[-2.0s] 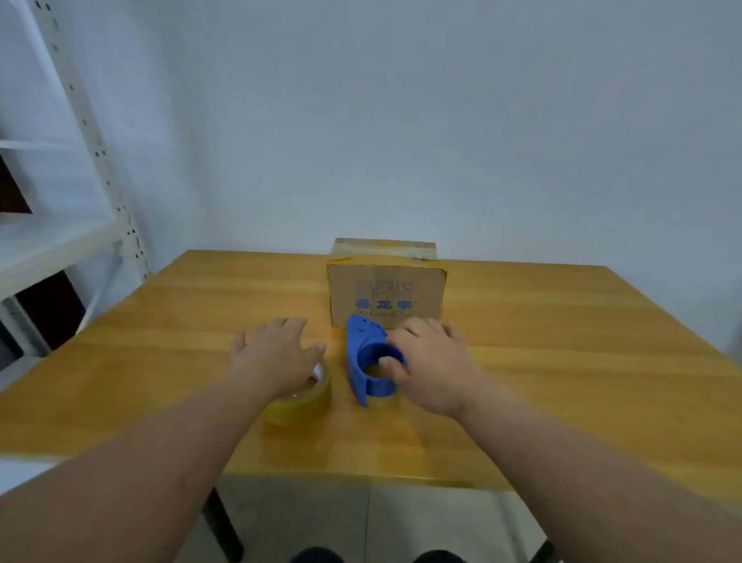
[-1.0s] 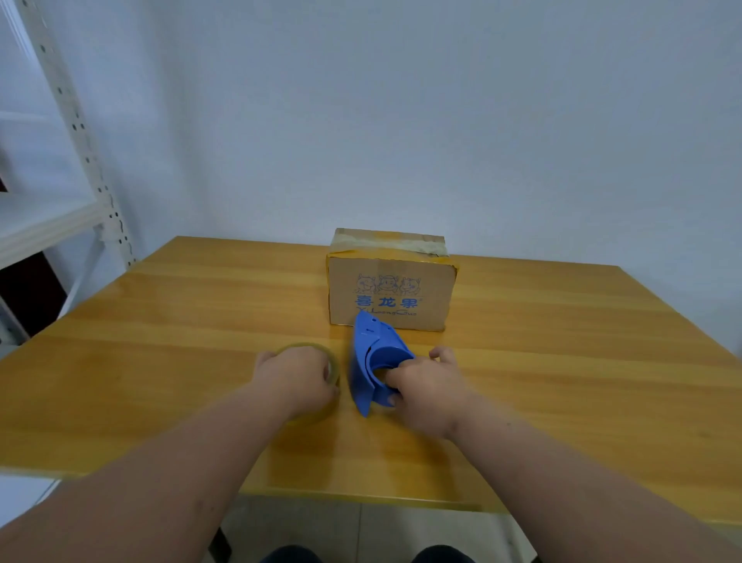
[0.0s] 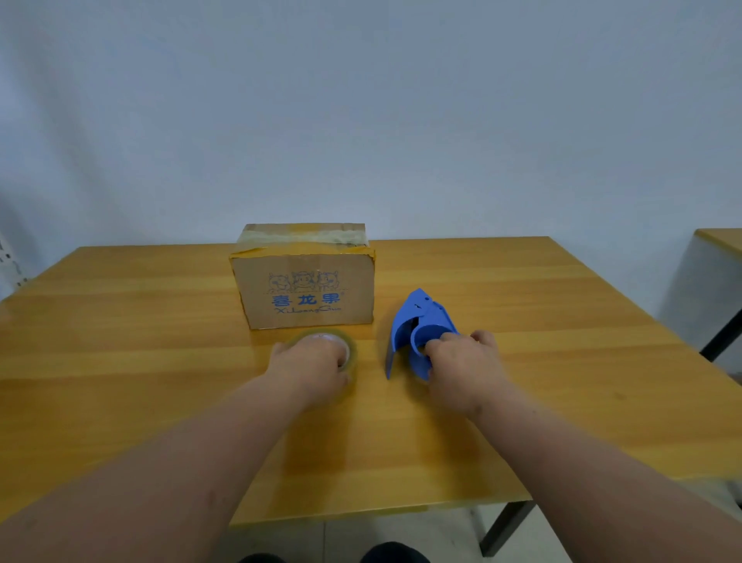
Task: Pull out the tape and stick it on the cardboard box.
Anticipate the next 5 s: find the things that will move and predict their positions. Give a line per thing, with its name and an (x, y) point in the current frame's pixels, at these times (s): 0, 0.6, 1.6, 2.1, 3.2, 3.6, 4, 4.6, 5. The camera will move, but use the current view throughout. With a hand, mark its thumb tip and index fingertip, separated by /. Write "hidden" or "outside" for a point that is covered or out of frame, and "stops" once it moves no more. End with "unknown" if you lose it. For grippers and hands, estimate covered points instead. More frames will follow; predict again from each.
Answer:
yellowish clear tape roll: (325, 354) (306, 350) (347, 324) (346, 319) (327, 297) (369, 269) (366, 276) (272, 308) (349, 247)
left hand: (346, 365)/(339, 369) (296, 337)/(307, 340) (301, 366)/(306, 366) (305, 361)/(310, 373) (277, 283)/(276, 289) (299, 251)/(301, 259) (298, 253)/(303, 262) (227, 265)/(229, 275) (290, 212)/(292, 220)
right hand: (435, 365)/(431, 362) (338, 348)/(341, 326) (364, 336)/(365, 322) (360, 336)/(358, 306) (339, 281)/(329, 291) (378, 228)/(382, 253) (374, 229)/(367, 254) (274, 243)/(275, 266) (364, 192)/(361, 225)

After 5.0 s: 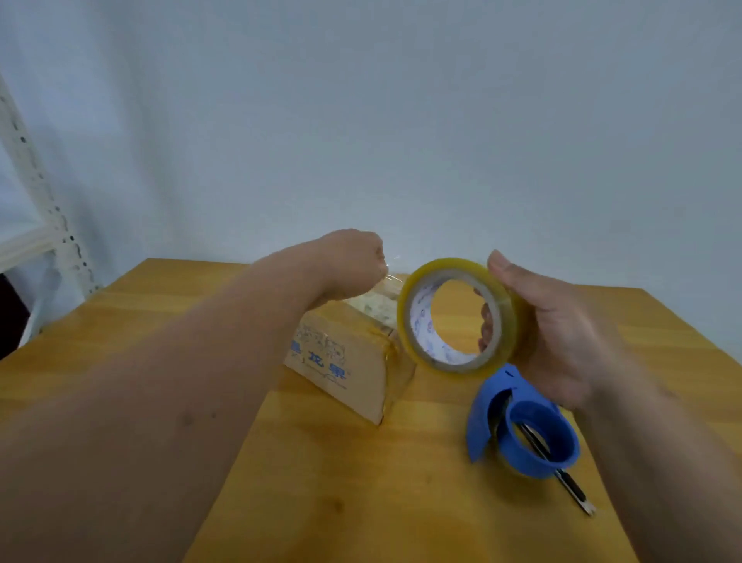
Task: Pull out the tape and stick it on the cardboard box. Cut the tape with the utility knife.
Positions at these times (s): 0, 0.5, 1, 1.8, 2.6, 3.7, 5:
yellowish clear tape roll: (461, 317) (455, 342) (455, 349) (430, 367) (370, 438) (335, 449) (353, 451)
cardboard box: (344, 346) (344, 346) (344, 346) (344, 346) (347, 321) (344, 341) (344, 341)
silver and black utility knife: (558, 471) (558, 471) (558, 471) (558, 471) (558, 471) (558, 471) (550, 453)
left hand: (381, 260)/(379, 267) (378, 292)/(380, 295) (379, 310)/(375, 309) (384, 346)/(395, 304) (328, 335)/(367, 303) (348, 377)/(341, 364) (372, 419)/(336, 349)
right hand: (488, 254)/(485, 296) (468, 288)/(476, 319) (466, 294)/(473, 324) (440, 323)/(430, 339) (375, 412)/(372, 436) (327, 432)/(327, 429) (574, 462)/(566, 466)

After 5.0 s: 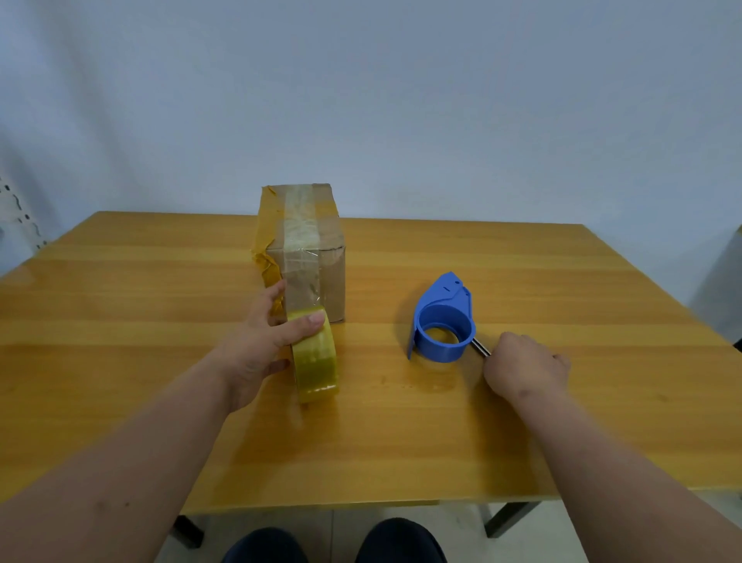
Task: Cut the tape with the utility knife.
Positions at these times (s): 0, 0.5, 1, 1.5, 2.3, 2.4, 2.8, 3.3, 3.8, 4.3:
silver and black utility knife: (486, 353) (485, 319) (416, 302) (383, 299) (368, 296) (367, 299) (354, 286) (328, 273) (342, 279) (318, 284)
left hand: (325, 320)/(295, 275) (331, 318)/(295, 277) (323, 317)/(293, 275) (320, 315)/(291, 277) (319, 317)/(292, 278) (318, 316)/(291, 278) (321, 321)/(291, 276) (324, 331)/(303, 297) (327, 329)/(303, 289) (331, 334)/(313, 297)
right hand: (505, 357)/(499, 362) (483, 323)/(467, 306) (408, 314)/(392, 288) (389, 319)/(367, 310) (373, 313)/(356, 313) (373, 314)/(357, 316) (365, 297)/(370, 316) (341, 276)/(344, 289) (358, 271)/(356, 283) (343, 271)/(349, 291)

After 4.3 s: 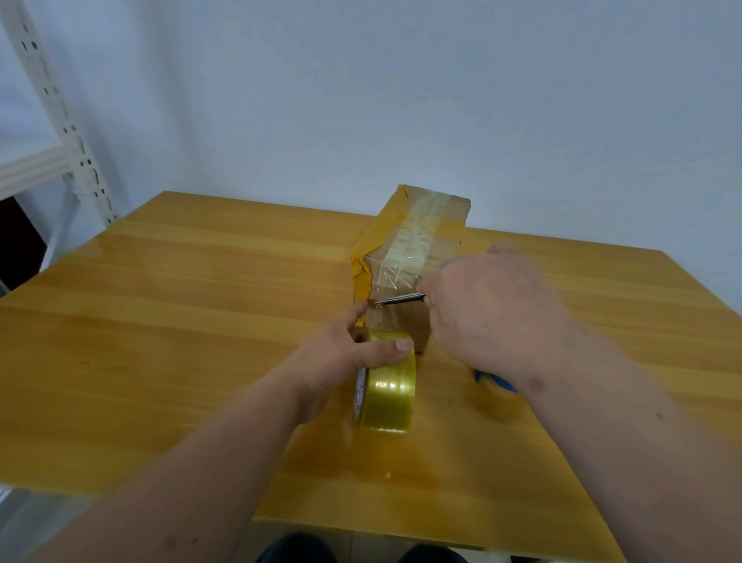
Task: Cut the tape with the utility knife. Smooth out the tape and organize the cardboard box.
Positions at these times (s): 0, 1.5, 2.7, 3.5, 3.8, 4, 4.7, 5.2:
yellowish clear tape roll: (386, 382) (382, 391) (360, 365) (372, 371) (375, 372) (375, 373) (377, 412) (381, 404)
silver and black utility knife: (412, 297) (489, 279) (444, 261) (437, 264) (443, 268) (444, 268) (431, 378) hidden
left hand: (417, 353)/(388, 306) (408, 364)/(397, 335) (386, 359)/(396, 320) (402, 365)/(408, 328) (404, 363)/(407, 327) (411, 364)/(406, 324) (406, 398)/(399, 344) (408, 402)/(405, 346)
right hand: (438, 286)/(448, 310) (498, 294)/(488, 306) (397, 283)/(459, 238) (409, 297)/(450, 238) (420, 292)/(445, 237) (437, 294)/(458, 229) (457, 391)/(446, 379) (386, 347)/(392, 349)

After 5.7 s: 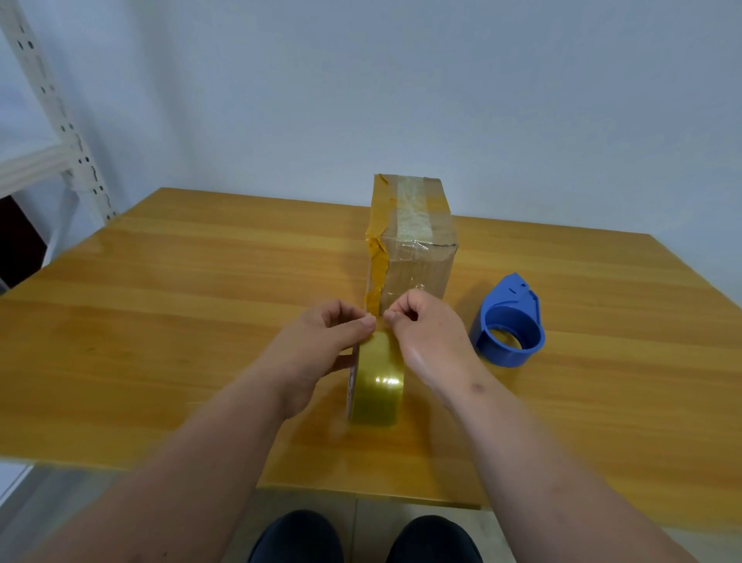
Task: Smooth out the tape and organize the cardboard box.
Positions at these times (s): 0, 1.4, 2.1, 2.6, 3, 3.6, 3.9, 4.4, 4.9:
yellowish clear tape roll: (377, 376) (360, 353) (367, 350) (368, 356) (367, 355) (376, 358) (374, 357) (371, 355) (368, 342)
left hand: (376, 322)/(374, 328) (351, 287)/(352, 280) (363, 293)/(374, 283) (366, 295)/(362, 303) (362, 300)/(359, 305) (367, 305)/(363, 312) (361, 303)/(354, 309) (360, 304)/(345, 303) (339, 304)/(337, 291)
right hand: (391, 306)/(386, 320) (370, 309)/(375, 304) (382, 295)/(372, 296) (382, 297)/(380, 305) (365, 297)/(373, 302) (378, 294)/(379, 310) (373, 291)/(378, 310) (374, 293)/(381, 303) (352, 327)/(383, 282)

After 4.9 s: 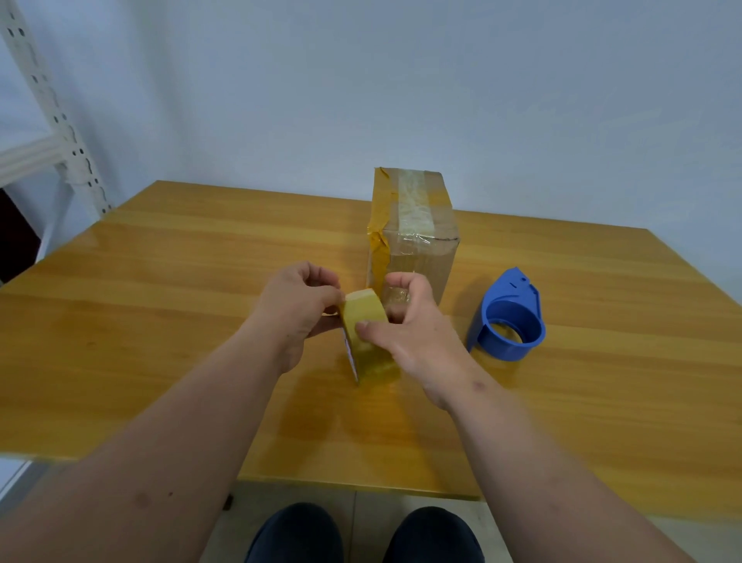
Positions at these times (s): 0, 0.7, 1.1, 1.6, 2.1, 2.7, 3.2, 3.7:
yellowish clear tape roll: (370, 337) (329, 280) (330, 290) stops
silver and black utility knife: (419, 343) (419, 343) (438, 345) (461, 348) (473, 345) (475, 334) (467, 339) (497, 337)
left hand: (340, 299)/(338, 285) (307, 284)/(288, 256) (308, 267)/(269, 245) (335, 300)/(305, 273) (389, 326)/(381, 307) (377, 329)/(370, 310) (379, 327)/(371, 308) (395, 323)/(389, 311)
right hand: (354, 321)/(385, 276) (317, 297)/(309, 287) (393, 320)/(387, 308) (459, 358)/(454, 356) (440, 358)/(418, 342) (434, 330)/(424, 340) (437, 348)/(416, 337) (480, 354)/(485, 323)

